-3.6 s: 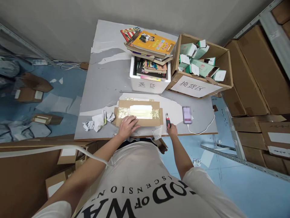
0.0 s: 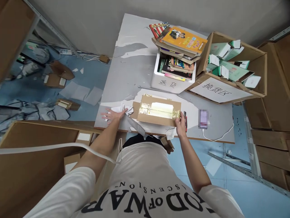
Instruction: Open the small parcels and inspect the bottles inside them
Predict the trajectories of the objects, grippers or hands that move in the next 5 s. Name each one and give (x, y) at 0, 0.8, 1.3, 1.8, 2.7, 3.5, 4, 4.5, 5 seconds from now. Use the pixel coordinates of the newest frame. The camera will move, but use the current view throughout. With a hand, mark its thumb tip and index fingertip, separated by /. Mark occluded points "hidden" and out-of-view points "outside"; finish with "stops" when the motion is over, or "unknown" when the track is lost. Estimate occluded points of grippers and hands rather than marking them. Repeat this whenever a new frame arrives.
long taped cardboard parcel: (159, 110) (160, 111) (161, 109) (214, 156) (189, 145) hidden hidden hidden hidden
crumpled white paper scraps: (120, 111) (115, 111) (131, 121) (165, 142) hidden hidden hidden hidden hidden
left hand: (127, 110)/(107, 109) (115, 109)/(112, 107) (136, 119)/(138, 113) (170, 146)/(173, 140) (183, 143)/(178, 141) (163, 131)/(160, 128) (149, 125)/(143, 121) (116, 143)/(111, 137) (77, 184)/(77, 179)
right hand: (177, 118)/(182, 112) (173, 119)/(184, 113) (187, 125)/(178, 119) (249, 206)/(238, 184) (203, 161)/(203, 158) (200, 124)/(205, 122) (189, 113)/(193, 108) (151, 115)/(155, 104) (96, 148)/(96, 135)

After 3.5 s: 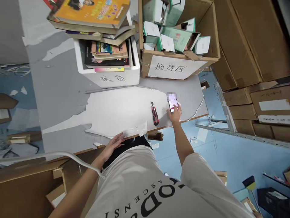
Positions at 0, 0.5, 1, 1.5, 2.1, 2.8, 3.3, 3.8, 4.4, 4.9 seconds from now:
small taped parcel with white labels: hidden hidden (85, 205) (85, 205) (85, 205) (88, 204) (74, 203) (68, 182) (68, 181) outside
left hand: (122, 139)/(123, 133) (91, 145)/(92, 138) (56, 185)/(50, 178) outside outside unknown
right hand: (168, 110)/(173, 105) (146, 107)/(150, 98) (89, 133)/(91, 116) (25, 205)/(19, 189) (60, 200)/(58, 196) (84, 200)/(82, 194) (62, 202)/(68, 193) (54, 174)/(60, 171) (56, 174)/(60, 178) outside

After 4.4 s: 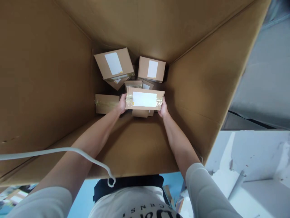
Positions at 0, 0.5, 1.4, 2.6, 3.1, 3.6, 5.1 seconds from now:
small taped parcel with white labels: (145, 99) (149, 130) outside (207, 211) (213, 215) outside outside
left hand: (127, 93)/(135, 96) (102, 117)/(123, 108) unknown
right hand: (163, 96)/(155, 97) (200, 134)/(175, 129) outside unknown

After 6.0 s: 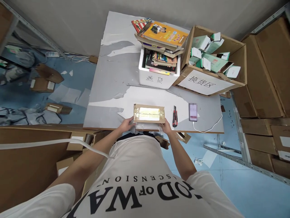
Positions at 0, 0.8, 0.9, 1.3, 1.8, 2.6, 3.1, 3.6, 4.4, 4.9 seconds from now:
red and black utility knife: (175, 116) (175, 116) (175, 116) (175, 116) (175, 116) (177, 110) (179, 107) (143, 112) (144, 110) (144, 108)
left hand: (137, 124)/(136, 118) (136, 115)/(134, 116) (136, 115)/(135, 115) (130, 124)/(132, 117) (133, 118)/(134, 112) (145, 119)/(149, 117) stops
right hand: (159, 124)/(161, 117) (158, 115)/(160, 120) (158, 115)/(160, 120) (160, 124)/(161, 121) (158, 120)/(159, 121) unknown

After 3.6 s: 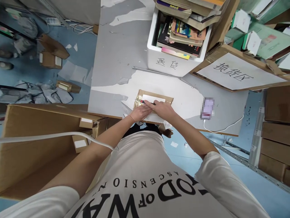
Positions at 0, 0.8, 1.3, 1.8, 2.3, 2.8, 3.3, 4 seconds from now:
red and black utility knife: (149, 103) (149, 101) (150, 100) (167, 105) (183, 111) (175, 113) (177, 114) (174, 123)
left hand: (149, 113)/(153, 111) (150, 114)/(154, 111) (150, 113)/(154, 111) (150, 114)/(154, 111) (150, 114)/(154, 111) (153, 117)/(155, 97) (152, 114)/(155, 94) (152, 114)/(154, 93)
right hand: (155, 108)/(145, 101) (155, 107)/(145, 101) (156, 107)/(146, 100) (172, 110)/(160, 105) (195, 120)/(180, 111) (176, 122)/(180, 112) (178, 123)/(179, 112) (176, 132)/(177, 121)

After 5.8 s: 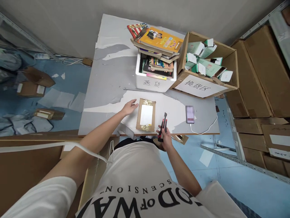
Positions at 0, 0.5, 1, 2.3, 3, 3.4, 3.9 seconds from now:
red and black utility knife: (163, 127) (163, 126) (161, 101) hidden (172, 117) (169, 117) (168, 115)
right hand: (162, 128)/(162, 126) (163, 126)/(162, 124) (160, 102)/(160, 102) unknown

